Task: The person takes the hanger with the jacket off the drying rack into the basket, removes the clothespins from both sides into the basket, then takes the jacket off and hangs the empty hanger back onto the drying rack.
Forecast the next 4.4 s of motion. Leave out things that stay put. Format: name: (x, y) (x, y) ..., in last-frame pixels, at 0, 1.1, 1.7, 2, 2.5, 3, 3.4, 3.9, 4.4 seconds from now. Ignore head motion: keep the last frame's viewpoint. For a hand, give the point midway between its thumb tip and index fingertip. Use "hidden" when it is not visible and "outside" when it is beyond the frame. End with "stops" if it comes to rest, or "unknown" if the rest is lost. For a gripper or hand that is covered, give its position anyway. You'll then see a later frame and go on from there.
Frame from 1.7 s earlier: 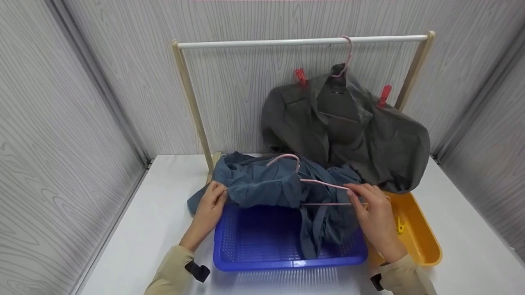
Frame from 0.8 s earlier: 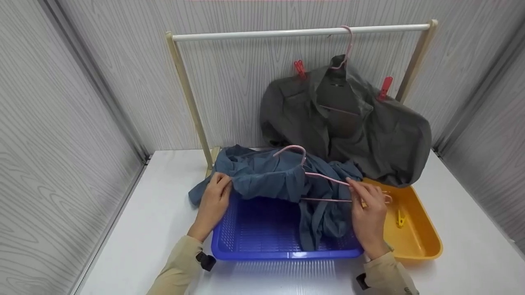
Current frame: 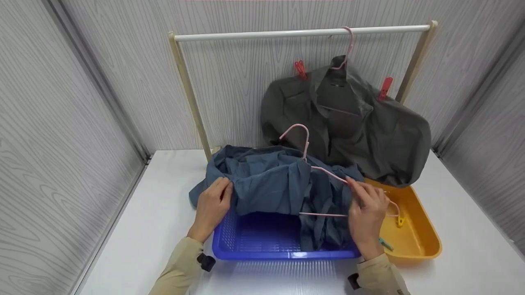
pink wire hanger: (306, 175) (322, 176) (327, 175) (328, 176) (321, 181) (319, 184) (321, 182) (326, 182) (333, 180)
left hand: (227, 183) (223, 177) (231, 184) (236, 179) (249, 179) (241, 187) (239, 186) (237, 182) (231, 178)
right hand: (346, 179) (363, 181) (369, 182) (371, 185) (366, 189) (364, 191) (367, 189) (371, 189) (378, 190)

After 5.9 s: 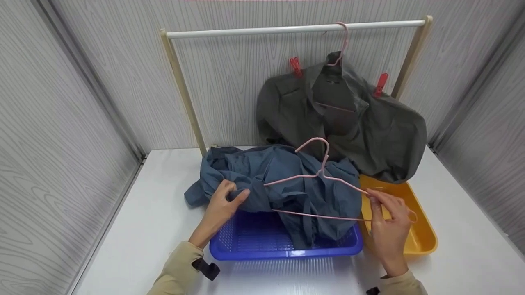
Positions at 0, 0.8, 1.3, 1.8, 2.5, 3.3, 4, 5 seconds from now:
pink wire hanger: (320, 184) (324, 184) (323, 184) (327, 184) (326, 187) (332, 187) (339, 185) (339, 186)
left hand: (236, 191) (241, 189) (242, 186) (240, 190) (237, 190) (235, 190) (242, 189) (246, 189)
right hand: (366, 190) (371, 191) (372, 191) (375, 192) (376, 196) (382, 197) (386, 199) (391, 197)

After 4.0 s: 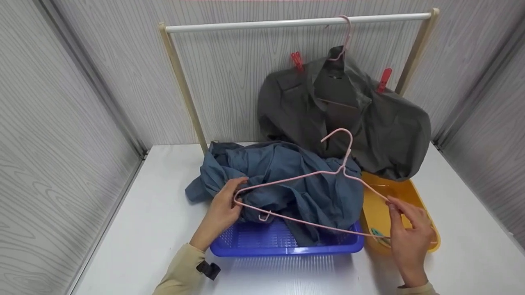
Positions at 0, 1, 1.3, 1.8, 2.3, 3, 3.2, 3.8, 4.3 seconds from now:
pink wire hanger: (340, 182) (340, 184) (340, 180) (337, 175) (335, 170) (333, 173) (333, 174) (337, 165) (321, 111)
left hand: (242, 185) (246, 185) (245, 185) (243, 180) (213, 144) (188, 120) (189, 115) (192, 110) (190, 111)
right hand: (387, 197) (393, 195) (392, 192) (390, 188) (386, 183) (384, 186) (383, 185) (387, 175) (374, 121)

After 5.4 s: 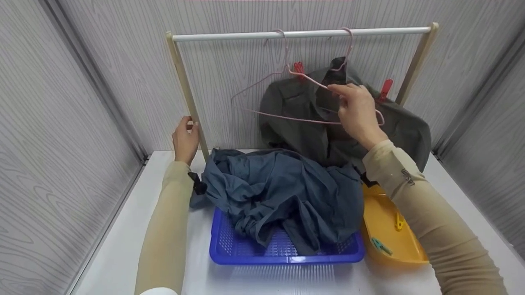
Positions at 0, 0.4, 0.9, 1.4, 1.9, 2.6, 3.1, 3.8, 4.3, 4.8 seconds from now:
pink wire hanger: (290, 86) (279, 87) stops
left hand: (193, 117) (194, 116) (194, 118) (191, 123) (194, 142) (219, 161) (233, 171) stops
right hand: (332, 89) (321, 100) (315, 104) (324, 119) (339, 156) (346, 170) (340, 174) (337, 178) (321, 182) (302, 213)

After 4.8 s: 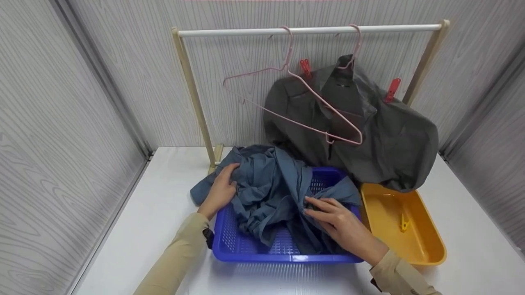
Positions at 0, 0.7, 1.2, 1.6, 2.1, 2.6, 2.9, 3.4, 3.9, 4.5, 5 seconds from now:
right hand: (306, 212) (306, 211) (345, 182) (340, 183) (346, 184) (331, 188) (317, 200) (294, 226) (301, 206) (296, 216) (307, 209)

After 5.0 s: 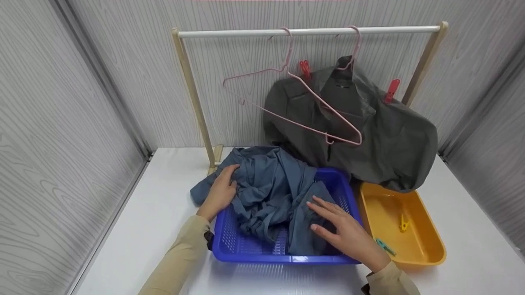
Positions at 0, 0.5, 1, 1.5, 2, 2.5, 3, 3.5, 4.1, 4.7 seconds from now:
left hand: (234, 169) (232, 166) (236, 167) (251, 180) (263, 210) (269, 224) (242, 168) (249, 164) (244, 162) (255, 171)

